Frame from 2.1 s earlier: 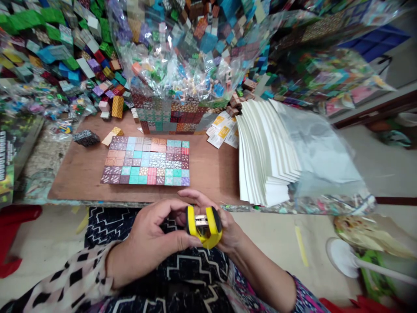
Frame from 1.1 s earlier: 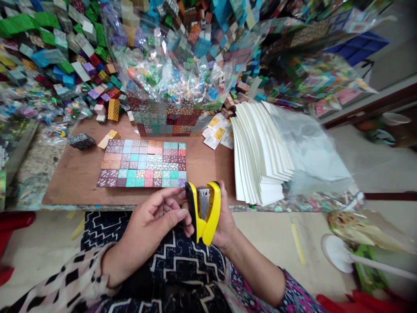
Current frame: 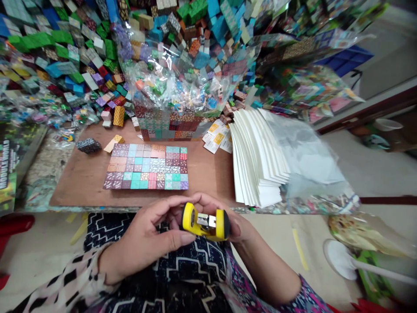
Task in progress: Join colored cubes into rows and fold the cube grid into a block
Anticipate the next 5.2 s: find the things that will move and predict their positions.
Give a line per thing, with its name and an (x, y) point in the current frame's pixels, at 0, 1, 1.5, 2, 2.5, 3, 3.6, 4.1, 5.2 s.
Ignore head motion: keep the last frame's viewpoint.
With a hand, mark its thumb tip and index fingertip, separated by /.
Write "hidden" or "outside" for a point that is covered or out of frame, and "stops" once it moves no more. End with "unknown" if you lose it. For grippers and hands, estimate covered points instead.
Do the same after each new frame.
yellow and black stapler: (205, 223) (196, 229) (195, 228) (194, 218) (208, 174) (213, 107) (204, 52) (222, 24) (192, 58)
left hand: (193, 236)/(196, 200) (192, 243)/(203, 212) (188, 242)/(196, 211) (183, 225)/(193, 197) (154, 171)/(161, 140) (155, 88)/(148, 41) (163, 63)/(160, 44) (172, 64)/(166, 64) (166, 47)/(163, 72)
right hand: (236, 231)/(187, 207) (212, 244)/(187, 224) (214, 248)/(187, 220) (206, 256)/(183, 209) (205, 205)/(193, 163) (211, 123)/(206, 90) (206, 69)/(207, 31) (226, 50)/outside (201, 62)/(200, 41)

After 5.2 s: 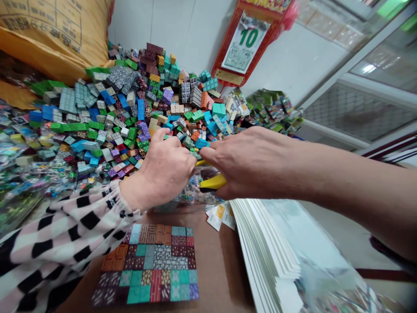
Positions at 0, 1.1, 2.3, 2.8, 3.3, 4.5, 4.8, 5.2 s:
yellow and black stapler: (211, 176) (204, 180) (199, 180) (197, 177) (198, 176) (202, 164) stops
clear plastic bag of cubes and small figures: (188, 187) (185, 188) (182, 192) (185, 196) stops
left hand: (191, 163)/(184, 173) (195, 163)/(190, 172) (195, 165)/(193, 174) (195, 187)/(178, 176) (199, 191)/(183, 180) (197, 188)/(181, 182) (198, 187)/(182, 178) (195, 185)/(181, 178)
right hand: (219, 181)/(218, 167) (208, 192)/(211, 172) (202, 190)/(215, 175) (199, 183)/(204, 173) (212, 181)/(209, 170) (194, 138)/(203, 143) stops

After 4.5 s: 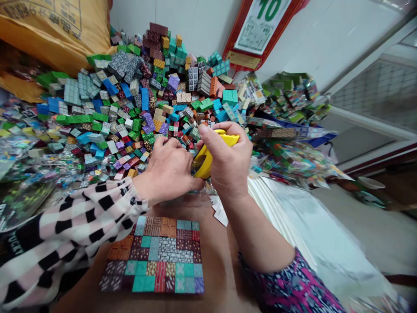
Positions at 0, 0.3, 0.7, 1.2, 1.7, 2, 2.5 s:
yellow and black stapler: (208, 156) (208, 155) (206, 155) (204, 156) (282, 154) (333, 206) (294, 230)
clear plastic bag of cubes and small figures: (190, 193) (191, 192) (191, 193) (188, 194) (195, 181) (198, 181) (200, 186)
left hand: (203, 182)/(186, 175) (204, 180)/(186, 171) (201, 179)/(185, 171) (201, 179)/(183, 173) (193, 174)/(189, 167) (194, 164)/(192, 169) (201, 167)/(193, 168)
right hand: (199, 126)/(209, 132) (202, 127)/(212, 130) (201, 127)/(211, 130) (198, 130)/(208, 132) (325, 130)/(327, 131) (393, 184)/(407, 186) (334, 206)/(322, 203)

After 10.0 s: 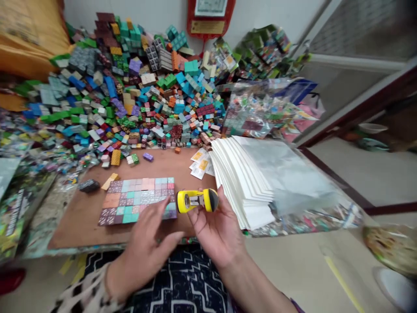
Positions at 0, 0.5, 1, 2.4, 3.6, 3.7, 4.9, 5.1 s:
yellow and black stapler: (197, 201) (163, 227) (75, 259) (70, 264) (54, 267) (53, 268) (69, 284) (70, 282)
left hand: (175, 235)/(170, 206) (176, 245)/(168, 213) (80, 254)/(91, 243) (73, 243)/(67, 252) (32, 287)/(66, 250) (25, 300)/(70, 249) outside/(79, 254) outside/(80, 254)
right hand: (217, 184)/(209, 190) (165, 262)/(174, 233) (139, 281)/(144, 251) (21, 244)/(47, 234) (0, 210)/(18, 219) (33, 213)/(47, 222) outside/(67, 256) outside/(67, 256)

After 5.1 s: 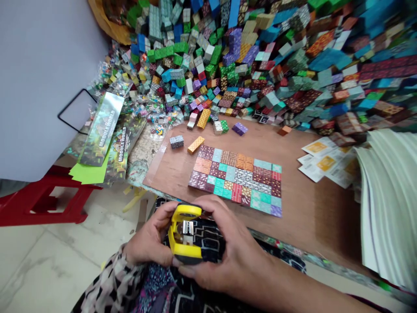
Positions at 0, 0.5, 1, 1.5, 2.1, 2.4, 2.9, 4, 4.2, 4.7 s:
yellow and black stapler: (185, 235) (187, 244) (186, 243) (186, 232) (188, 233) (189, 231) (186, 227) (192, 231) (193, 231) (190, 227)
left hand: (179, 265)/(182, 208) (180, 260)/(182, 213) (180, 252)/(186, 214) (173, 237)/(185, 208) (172, 238)/(191, 211) (173, 237)/(191, 209) (179, 240)/(186, 202) (190, 264)/(192, 206) (191, 264)/(192, 207) (183, 257)/(193, 205)
right hand: (182, 262)/(187, 212) (184, 272)/(186, 213) (195, 262)/(186, 209) (205, 256)/(206, 219) (204, 263)/(195, 229) (204, 265)/(200, 227) (204, 259)/(208, 206) (192, 258)/(201, 206) (192, 258)/(200, 208) (193, 257)/(199, 203)

